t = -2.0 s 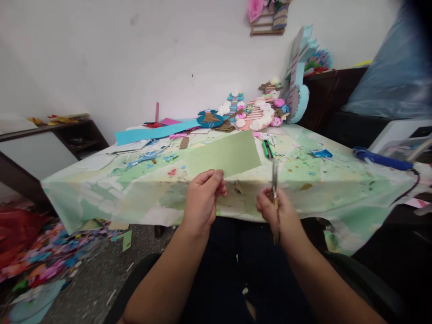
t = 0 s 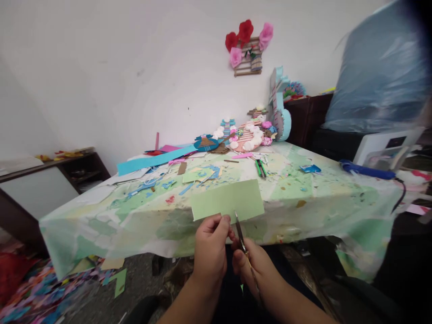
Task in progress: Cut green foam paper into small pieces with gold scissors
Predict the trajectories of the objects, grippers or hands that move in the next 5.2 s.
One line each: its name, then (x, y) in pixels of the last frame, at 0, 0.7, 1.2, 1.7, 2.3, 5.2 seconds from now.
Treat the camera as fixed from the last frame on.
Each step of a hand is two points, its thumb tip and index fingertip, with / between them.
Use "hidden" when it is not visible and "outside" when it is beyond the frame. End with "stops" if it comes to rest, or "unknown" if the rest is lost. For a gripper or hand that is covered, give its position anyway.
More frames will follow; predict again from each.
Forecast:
gold scissors: (244, 247) (247, 244) (248, 185) (249, 185) (267, 173) (268, 181)
green foam paper sheet: (227, 202) (234, 200) (240, 155) (240, 162) (242, 179) (242, 179)
left hand: (229, 216)/(229, 226) (236, 215)/(235, 223) (241, 166)/(239, 170) (239, 169)/(236, 171) (233, 168)/(230, 172) (287, 285)/(292, 301)
right hand: (233, 251)/(231, 255) (237, 253)/(231, 245) (239, 184)/(240, 194) (247, 175)/(240, 187) (262, 161)/(256, 173) unknown

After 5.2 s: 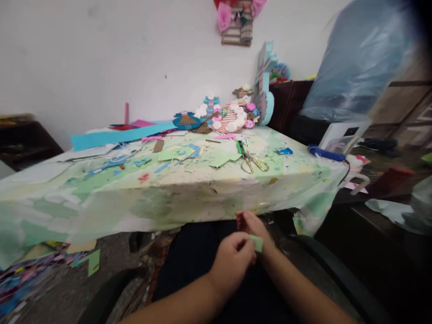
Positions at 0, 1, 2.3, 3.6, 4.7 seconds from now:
small green foam paper piece: (255, 243) (237, 233) (240, 230) (240, 235) (240, 238)
left hand: (255, 242)/(257, 253) (236, 232)/(241, 238) (240, 234)/(242, 247) (238, 236)/(242, 249) (246, 242)/(248, 252)

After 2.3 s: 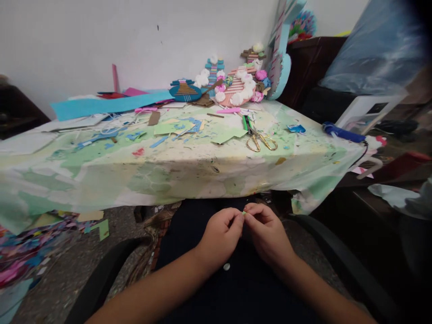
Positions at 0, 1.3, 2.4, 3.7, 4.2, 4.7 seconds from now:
gold scissors: (256, 134) (256, 134) (256, 134) (256, 134) (256, 134) (251, 108)
small green foam paper piece: (243, 213) (242, 218) (242, 221) (199, 115) (207, 121) (199, 108)
left hand: (244, 218)/(245, 230) (240, 219)/(243, 232) (249, 226)/(250, 234) (200, 116)/(200, 120) (207, 122)/(208, 127) (199, 107)/(201, 112)
right hand: (246, 218)/(251, 216) (244, 219)/(245, 221) (244, 221)/(251, 223) (238, 98)/(241, 106) (254, 141)/(264, 140) (246, 114)/(252, 116)

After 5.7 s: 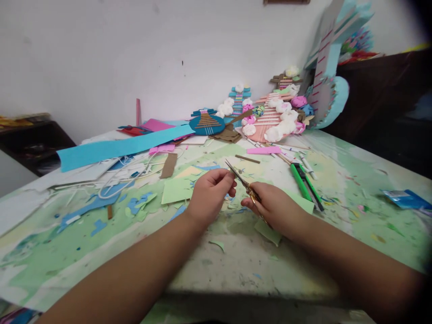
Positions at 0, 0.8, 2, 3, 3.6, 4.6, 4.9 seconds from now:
gold scissors: (248, 188) (261, 175) (253, 192) (253, 190) (268, 175) (272, 175) (272, 176)
small green foam paper piece: (232, 174) (240, 173) (234, 180) (234, 179) (245, 186) (253, 188) (251, 191)
left hand: (234, 174)/(236, 182) (239, 179)/(239, 171) (238, 178)/(236, 191) (239, 179)/(238, 193) (245, 186)/(243, 183) (252, 196)/(253, 196) (249, 194)/(252, 200)
right hand: (241, 199)/(249, 200) (260, 177)/(253, 191) (245, 202)/(256, 200) (246, 203)/(261, 201) (248, 190)/(252, 189) (254, 193)/(257, 186) (253, 193)/(257, 187)

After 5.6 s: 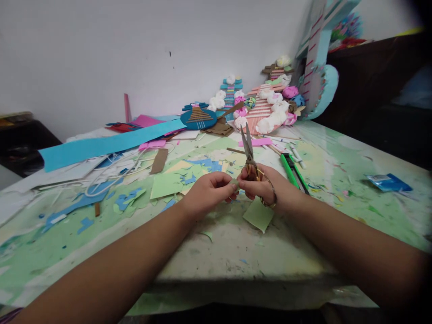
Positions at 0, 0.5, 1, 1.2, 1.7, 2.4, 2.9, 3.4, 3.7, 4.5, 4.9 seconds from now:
gold scissors: (251, 165) (243, 180) (240, 182) (238, 181) (240, 180) (239, 179) (237, 179) (240, 177) (241, 176) stops
small green foam paper piece: (235, 183) (222, 169) (224, 170) (222, 169) (224, 169) (221, 169) (219, 168) (218, 165) (218, 164) (212, 163) (214, 162)
left hand: (240, 186)/(237, 190) (225, 170)/(223, 173) (228, 174)/(228, 173) (225, 171)/(224, 170) (229, 172)/(228, 173) (226, 173)/(221, 176) (221, 173)/(213, 177) (222, 168)/(225, 172) (221, 166)/(226, 170) (219, 163)/(220, 171) (218, 165)/(220, 172)
right hand: (237, 183)/(243, 181) (231, 192)/(248, 189) (230, 197)/(242, 189) (230, 197)/(242, 189) (229, 196)/(242, 188) (229, 194)/(242, 190) (231, 193)/(244, 192) (234, 188)/(248, 187) (235, 188)/(249, 186) (234, 191)/(248, 190) (235, 186)/(252, 189)

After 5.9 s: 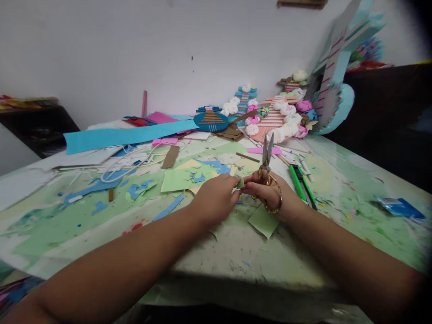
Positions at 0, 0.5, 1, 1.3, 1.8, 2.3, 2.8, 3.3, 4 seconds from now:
gold scissors: (266, 169) (262, 172) (263, 172) (252, 182) (251, 183) (251, 183) stops
small green foam paper piece: (240, 183) (242, 189) (244, 184) (231, 165) (238, 167) (238, 168) (235, 168) (231, 170) (229, 173)
left hand: (240, 191)/(241, 188) (247, 197)/(240, 193) (245, 188)/(242, 191) (234, 168)/(231, 168) (241, 173)/(240, 173) (242, 173)/(243, 174) (240, 173)/(238, 175) (232, 175)/(228, 178) (232, 180)/(232, 177)
right hand: (246, 185)/(248, 182) (245, 191)/(250, 185) (246, 188)/(250, 184) (243, 190)/(252, 191) (239, 193)/(251, 193) (240, 192)/(250, 193) (238, 193)/(249, 194) (238, 196)/(252, 192) (241, 199)/(253, 195)

